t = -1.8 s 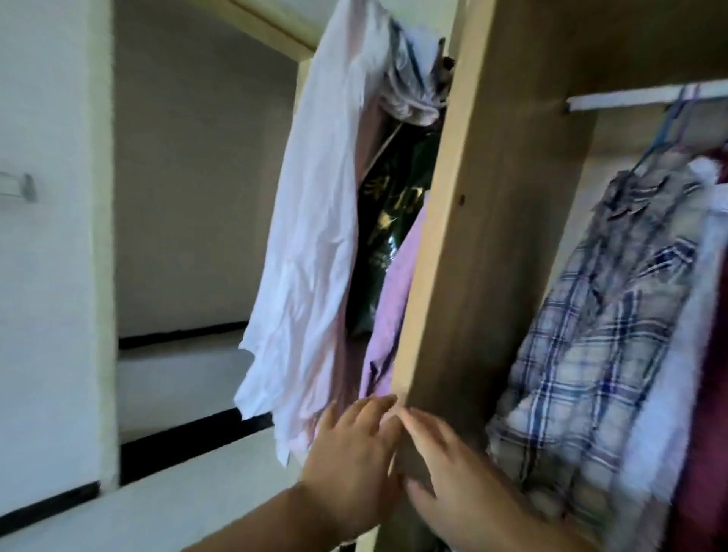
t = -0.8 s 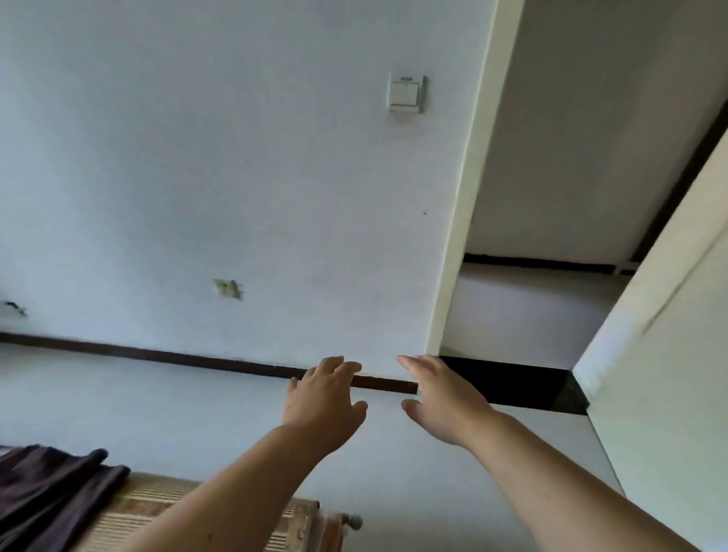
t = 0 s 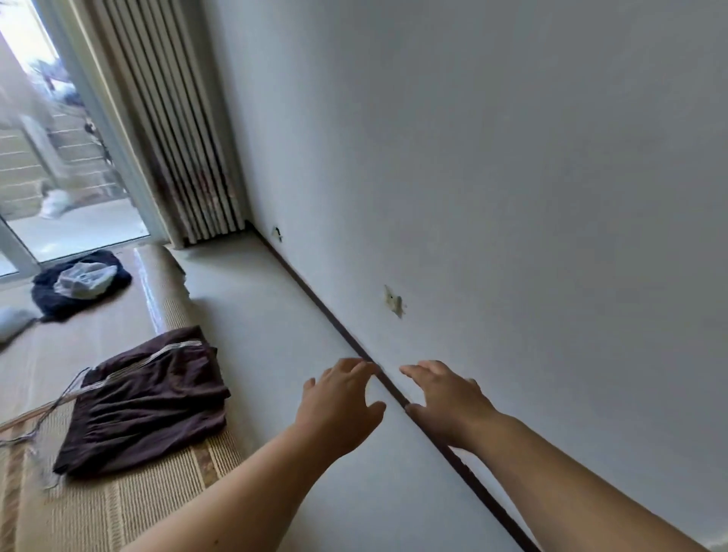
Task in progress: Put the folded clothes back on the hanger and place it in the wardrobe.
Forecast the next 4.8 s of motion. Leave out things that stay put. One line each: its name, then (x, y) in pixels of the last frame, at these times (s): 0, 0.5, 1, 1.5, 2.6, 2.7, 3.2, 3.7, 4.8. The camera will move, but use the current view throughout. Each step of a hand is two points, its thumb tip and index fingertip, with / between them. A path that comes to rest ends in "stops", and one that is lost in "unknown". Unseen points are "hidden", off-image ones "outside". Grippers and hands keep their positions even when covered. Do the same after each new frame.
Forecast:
dark striped trousers on purple hanger: (146, 404) (146, 404) (146, 404) (146, 404) (116, 426) (113, 421) (60, 342) (55, 272) outside
left hand: (385, 398)/(381, 359) (306, 278)/(300, 260) (221, 251)/(207, 245) (126, 287)/(108, 287) (82, 438)/(10, 463) (74, 436)/(15, 464) outside outside unknown
right hand: (404, 398)/(400, 360) (317, 285)/(311, 267) (245, 235)/(230, 225) (147, 269)/(130, 267) (97, 387)/(65, 394) (88, 383)/(67, 387) outside/(9, 301) (23, 244)/(18, 247) unknown

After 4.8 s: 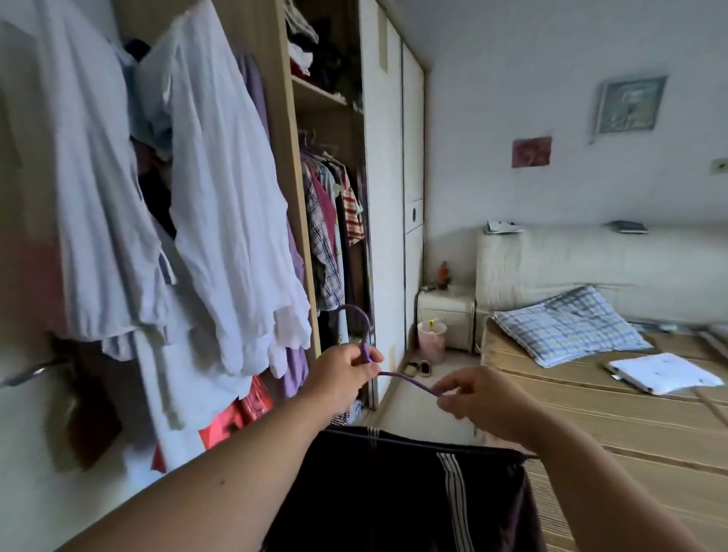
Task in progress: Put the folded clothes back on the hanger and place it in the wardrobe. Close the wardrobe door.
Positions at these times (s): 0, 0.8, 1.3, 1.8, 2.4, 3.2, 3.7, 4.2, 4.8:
dark striped trousers on purple hanger: (398, 492) (374, 324) (366, 272) (352, 229) (299, 194) (250, 192) stops
white sliding wardrobe door: (384, 205) (384, 205) (384, 205) (384, 205) (384, 205) (384, 205) (384, 205) (384, 205) (399, 148)
left hand: (378, 362)/(383, 362) (367, 257)/(371, 251) (358, 214)/(356, 210) (339, 182)/(332, 162) (288, 115)/(285, 83) (292, 115)/(285, 92) (292, 116)/(284, 92) (355, 165)/(353, 139) (370, 181)/(359, 165)
right hand: (433, 400)/(432, 398) (394, 278)/(387, 277) (378, 240)/(373, 239) (365, 201)/(361, 199) (317, 163)/(320, 163) (256, 137)/(249, 136) (277, 138)/(274, 133) (361, 153)/(364, 139) (362, 168)/(371, 150)

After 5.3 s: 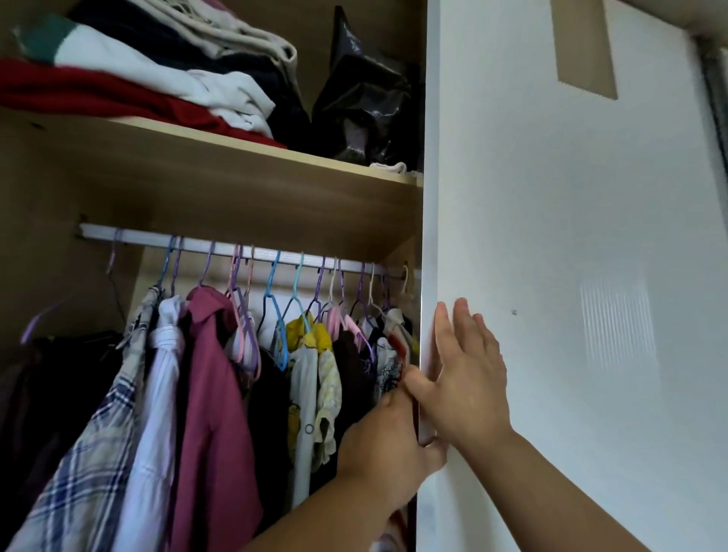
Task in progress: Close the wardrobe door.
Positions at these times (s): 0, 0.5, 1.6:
white sliding wardrobe door: (580, 296) (394, 286) (155, 227)
left hand: (447, 434)/(423, 376) (273, 442)/(284, 412) outside
right hand: (406, 358)/(441, 297) (234, 352)/(288, 279) outside

